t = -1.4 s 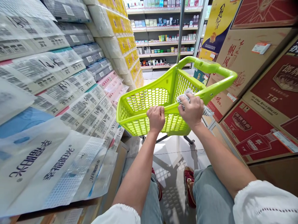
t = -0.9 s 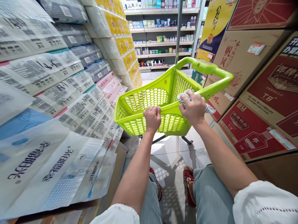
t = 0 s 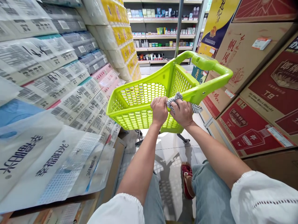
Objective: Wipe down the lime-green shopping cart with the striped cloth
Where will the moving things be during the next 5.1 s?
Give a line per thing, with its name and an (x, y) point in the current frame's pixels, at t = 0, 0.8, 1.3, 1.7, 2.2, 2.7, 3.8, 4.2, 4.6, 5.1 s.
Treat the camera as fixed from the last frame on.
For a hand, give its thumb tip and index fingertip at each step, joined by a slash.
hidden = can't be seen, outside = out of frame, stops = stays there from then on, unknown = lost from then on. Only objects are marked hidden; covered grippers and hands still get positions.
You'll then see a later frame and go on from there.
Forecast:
striped cloth: (179, 103) (183, 110) (184, 106) (185, 103) (180, 111) (178, 110) (178, 115) (182, 125) (179, 113) (180, 121)
left hand: (167, 101)/(169, 101) (167, 100)/(169, 101) (167, 100)/(169, 101) (167, 100)/(169, 101) (166, 110)/(167, 103) (165, 120)/(167, 117) stops
right hand: (173, 109)/(171, 103) (175, 114)/(173, 110) (177, 110)/(175, 106) (178, 108)/(176, 103) (175, 117)/(173, 113) (174, 117)/(172, 110) (173, 119)/(172, 114) (172, 129)/(170, 128) (176, 111)/(176, 105) (176, 119)/(175, 114)

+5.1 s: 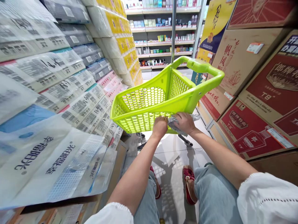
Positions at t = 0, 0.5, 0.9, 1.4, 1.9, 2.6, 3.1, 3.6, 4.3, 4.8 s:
lime-green shopping cart: (160, 101) (156, 101) (158, 101) (160, 103) (158, 105) (157, 106) (155, 108) (157, 105) (159, 105) (159, 103)
striped cloth: (179, 123) (182, 97) (186, 102) (182, 108) (201, 101) (204, 103) (194, 108) (186, 104) (189, 109) (183, 124)
left hand: (166, 122)/(168, 119) (167, 99)/(167, 102) (170, 100)/(168, 104) (170, 102)/(170, 107) (171, 102)/(169, 108) (165, 104)/(164, 109) (172, 109)/(172, 101) (176, 99)/(176, 98) stops
right hand: (175, 121)/(174, 117) (174, 100)/(170, 91) (186, 100)/(183, 91) (175, 104)/(174, 96) (197, 92)/(200, 84) (202, 94)/(203, 85) (190, 108)/(194, 96) (185, 103)/(186, 94) (183, 109)/(181, 102) (178, 123)/(174, 120)

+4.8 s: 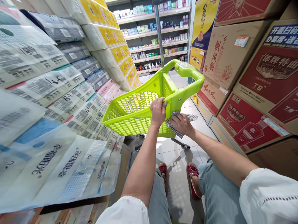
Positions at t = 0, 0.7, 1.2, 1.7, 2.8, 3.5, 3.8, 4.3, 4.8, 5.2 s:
lime-green shopping cart: (152, 105) (152, 105) (152, 106) (153, 106) (146, 105) (145, 104) (145, 105) stops
striped cloth: (178, 123) (178, 124) (177, 119) (176, 113) (170, 127) (168, 128) (166, 119) (167, 128) (165, 117) (164, 121)
left hand: (166, 102)/(166, 99) (165, 103)/(164, 99) (165, 107)/(165, 98) (166, 126)/(168, 123) (157, 124)/(159, 124) (156, 124)/(158, 124) stops
right hand: (173, 123)/(169, 120) (172, 123)/(169, 121) (172, 119)/(170, 116) (172, 115)/(169, 110) (165, 127)/(162, 126) (164, 129)/(160, 128) (163, 120)/(159, 117) (163, 130)/(160, 129) (161, 117)/(159, 114) (160, 120)/(157, 118)

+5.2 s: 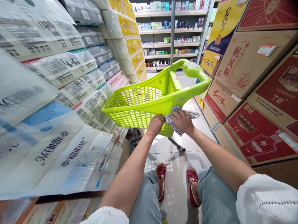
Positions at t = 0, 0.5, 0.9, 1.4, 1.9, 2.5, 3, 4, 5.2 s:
lime-green shopping cart: (156, 101) (154, 102) (153, 103) (152, 102) (161, 103) (164, 104) (163, 105) (165, 105) (168, 103)
striped cloth: (177, 120) (177, 120) (180, 104) (181, 100) (199, 100) (219, 98) (224, 98) (237, 94) (222, 99)
left hand: (165, 122)/(166, 123) (164, 122)/(164, 124) (165, 120)/(167, 121) (169, 92)/(170, 99) (181, 92)/(181, 101) (184, 94)/(184, 103) (183, 94)/(183, 104) (178, 97)/(177, 108) (201, 93)/(199, 105)
right hand: (173, 119)/(170, 116) (172, 119)/(170, 115) (176, 105)/(175, 98) (176, 95)/(175, 87) (193, 92)/(196, 86) (211, 86)/(214, 83) (216, 91)/(218, 84) (227, 84)/(228, 77) (220, 97)/(216, 92)

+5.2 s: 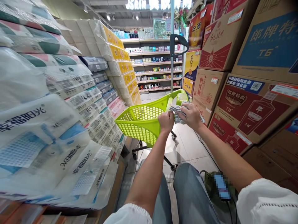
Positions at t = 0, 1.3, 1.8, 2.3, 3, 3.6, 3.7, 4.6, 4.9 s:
lime-green shopping cart: (153, 119) (150, 120) (150, 120) (151, 120) (153, 120) (157, 118) (158, 118) stops
striped cloth: (181, 114) (172, 116) (180, 110) (175, 115) (173, 115) (176, 111) (174, 111) (178, 108) (165, 114)
left hand: (171, 111)/(172, 118) (164, 114)/(165, 121) (164, 112)/(163, 121) (164, 113)/(162, 121) (164, 113)/(161, 120) (155, 113)/(155, 120) (153, 113)/(154, 119) (157, 111)/(155, 118) (156, 111)/(154, 119)
right hand: (178, 113)/(178, 110) (170, 118)/(170, 115) (178, 107)/(179, 106) (174, 112)/(175, 111) (171, 115)/(172, 113) (171, 109)/(172, 108) (170, 110)/(171, 108) (174, 104)/(175, 103) (157, 111)/(157, 108)

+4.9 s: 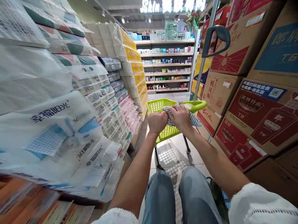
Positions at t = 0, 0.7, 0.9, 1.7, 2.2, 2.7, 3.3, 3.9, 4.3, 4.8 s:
striped cloth: (176, 115) (174, 116) (179, 113) (179, 113) (171, 116) (184, 111) (181, 111) (175, 113) (173, 115) (170, 113)
left hand: (167, 112)/(164, 119) (164, 113)/(162, 119) (164, 113)/(161, 120) (162, 114)/(160, 120) (161, 113)/(160, 120) (160, 113)/(158, 121) (156, 113)/(154, 120) (162, 107)/(160, 113) stops
right hand: (169, 112)/(168, 109) (168, 114)/(168, 111) (177, 109)/(177, 107) (176, 109)/(176, 107) (165, 113)/(165, 111) (181, 106)/(181, 105) (176, 105)/(177, 105) (173, 108)/(173, 107) (169, 109)/(170, 108) (167, 109)/(168, 109)

